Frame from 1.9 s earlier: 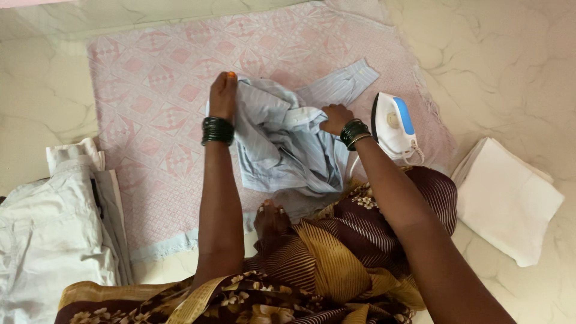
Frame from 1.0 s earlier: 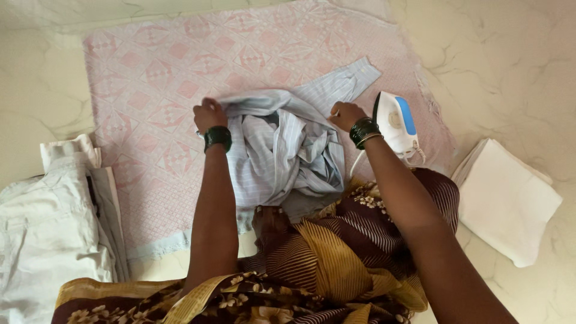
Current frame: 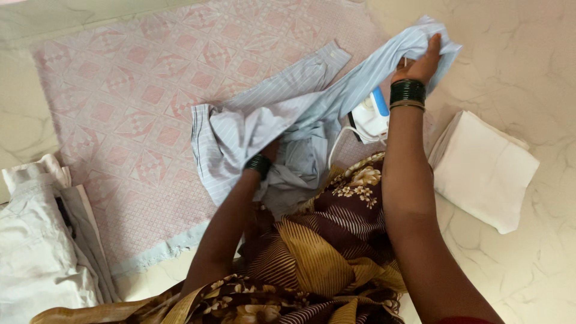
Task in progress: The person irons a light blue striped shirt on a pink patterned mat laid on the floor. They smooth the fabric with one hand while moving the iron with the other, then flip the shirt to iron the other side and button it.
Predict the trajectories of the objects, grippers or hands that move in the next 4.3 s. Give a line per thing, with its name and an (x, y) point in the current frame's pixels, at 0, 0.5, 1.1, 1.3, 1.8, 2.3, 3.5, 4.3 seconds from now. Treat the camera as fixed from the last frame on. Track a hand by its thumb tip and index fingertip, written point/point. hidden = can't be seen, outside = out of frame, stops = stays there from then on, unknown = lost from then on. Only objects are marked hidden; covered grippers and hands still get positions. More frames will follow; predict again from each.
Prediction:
light blue striped shirt: (279, 126) (167, 110) (146, 122) (148, 120) (150, 115) (147, 122) (87, 101) (123, 118)
left hand: (269, 132)/(259, 119) (31, 110)/(35, 107) (224, 127)/(214, 114) (218, 113)/(214, 107) (214, 114)/(213, 109) (207, 129)/(206, 117) outside (109, 162)/(116, 156)
right hand: (437, 37)/(434, 33) (382, 32)/(382, 29) (339, 64)/(341, 60) (325, 68)/(324, 66) (288, 123)/(290, 112) (323, 83)/(336, 83) (297, 93)/(298, 85) (343, 53)/(339, 46)

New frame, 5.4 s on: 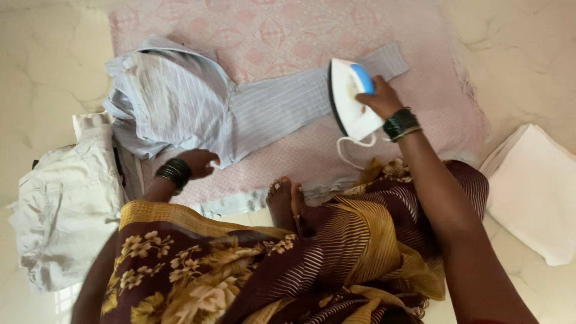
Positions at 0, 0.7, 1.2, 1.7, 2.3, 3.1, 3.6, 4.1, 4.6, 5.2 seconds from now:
light blue striped shirt: (203, 106) (216, 96) (217, 95) (216, 93) (212, 97) (212, 97) (211, 98) (213, 100) (203, 100) (203, 100)
white and blue electric iron: (353, 97) (280, 101) (275, 101) (271, 125) (267, 122) (270, 114) (272, 109) (280, 107) (275, 98) (263, 83)
left hand: (213, 169)/(219, 165) (227, 147)/(219, 153) (230, 141)/(228, 146) (223, 142)/(199, 137) (241, 130)/(241, 110) (240, 133)/(241, 109) (241, 134)/(241, 110) (256, 134)/(242, 112) (250, 127)/(238, 111) (266, 118)/(254, 101)
right hand: (357, 96)/(367, 85) (261, 87)/(276, 80) (257, 86)/(278, 62) (249, 111)/(268, 85) (255, 111)/(263, 82) (265, 104)/(272, 73) (268, 99)/(274, 67) (274, 97)/(280, 67) (278, 93)/(283, 63) (275, 89)/(283, 57)

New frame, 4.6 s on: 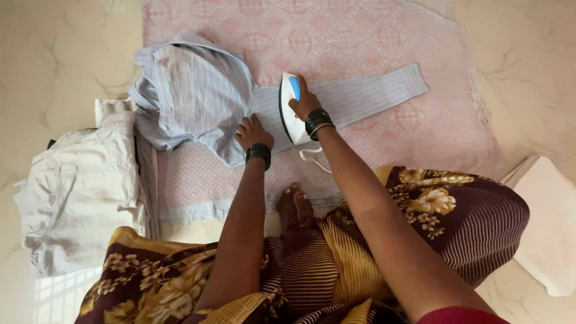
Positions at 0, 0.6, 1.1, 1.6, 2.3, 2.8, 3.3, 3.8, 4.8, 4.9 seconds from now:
white and blue electric iron: (295, 107) (294, 101) (315, 100) (346, 93) (386, 88) (389, 96) (411, 95) (408, 87) (399, 87) (394, 91)
left hand: (262, 132)/(253, 115) (280, 124)/(269, 107) (276, 124)/(263, 108) (265, 127)/(247, 112) stops
right hand: (293, 101)/(301, 73) (291, 97)/(302, 67) (316, 97)/(325, 69) (350, 90)/(359, 62) (390, 83)/(404, 57) (392, 92)/(405, 66) (417, 89)/(439, 70) (414, 74)/(432, 59) (405, 70)/(429, 58) (407, 69)/(432, 58)

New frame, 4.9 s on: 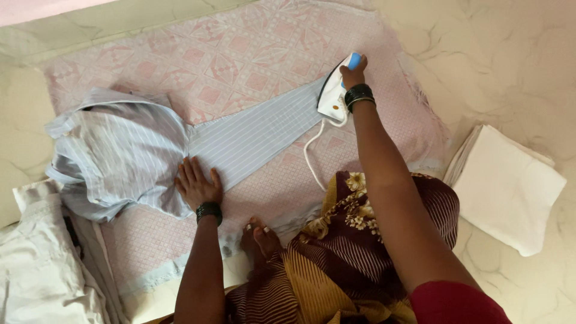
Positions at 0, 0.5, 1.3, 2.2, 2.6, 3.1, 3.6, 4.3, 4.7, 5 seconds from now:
white and blue electric iron: (339, 88) (306, 97) (307, 98) (283, 122) (307, 113) (266, 129) (299, 105) (316, 94) (326, 102) (335, 95)
right hand: (345, 64)/(366, 47) (308, 72)/(339, 73) (308, 76)/(340, 79) (281, 103)/(313, 104) (311, 95)/(339, 103) (261, 111)/(291, 104) (298, 86)/(325, 78) (318, 74)/(338, 58) (326, 93)/(331, 70) (337, 87)/(344, 65)

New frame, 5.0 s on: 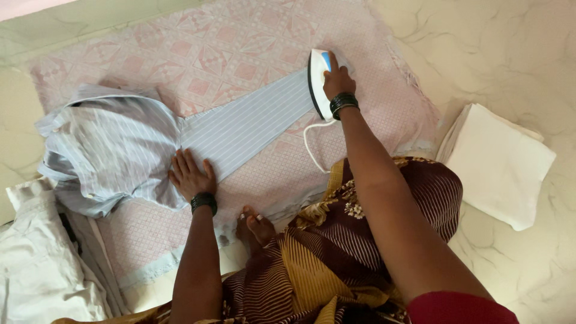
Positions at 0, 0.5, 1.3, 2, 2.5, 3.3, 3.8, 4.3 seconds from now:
light blue striped shirt: (151, 147) (151, 147) (161, 144) (160, 147) (142, 154) (175, 171) (172, 152) (155, 158)
white and blue electric iron: (324, 83) (371, 88) (393, 92) (393, 92) (393, 92) (393, 92) (393, 92) (380, 92)
left hand: (205, 159)/(185, 149) (206, 161)/(186, 150) (238, 172)/(222, 151) (227, 175)/(220, 159) (114, 185)/(112, 178) (172, 164)/(172, 164) (158, 120)/(151, 108) (240, 142)/(229, 125)
right hand: (326, 74)/(332, 52) (377, 73)/(395, 57) (333, 71)/(331, 71) (353, 59)/(354, 46) (347, 45)/(347, 42) (395, 61)/(395, 57) (357, 55)/(354, 49) (390, 79)/(410, 65)

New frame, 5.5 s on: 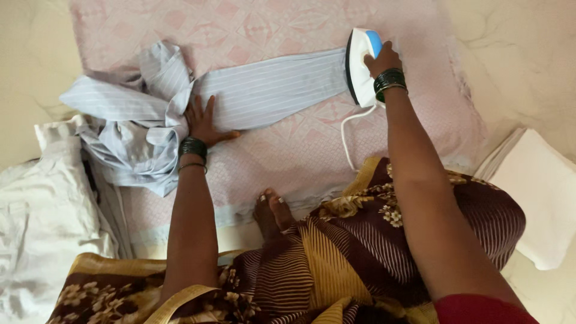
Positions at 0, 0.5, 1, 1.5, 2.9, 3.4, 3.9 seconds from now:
light blue striped shirt: (176, 112) (175, 110) (174, 112) (175, 115) (162, 115) stops
white and blue electric iron: (364, 67) (349, 74) (350, 72) (343, 76) (263, 105) (219, 120) (213, 119)
left hand: (237, 136)/(212, 97) (209, 129)/(208, 120) (228, 115)/(224, 114) (233, 117)/(221, 101) (170, 91)/(177, 80) stops
right hand: (367, 57)/(383, 51) (352, 66)/(369, 58) (353, 65)/(370, 56) (345, 68)/(362, 58) (265, 100)/(275, 81) (216, 115)/(203, 87) (209, 115)/(197, 86)

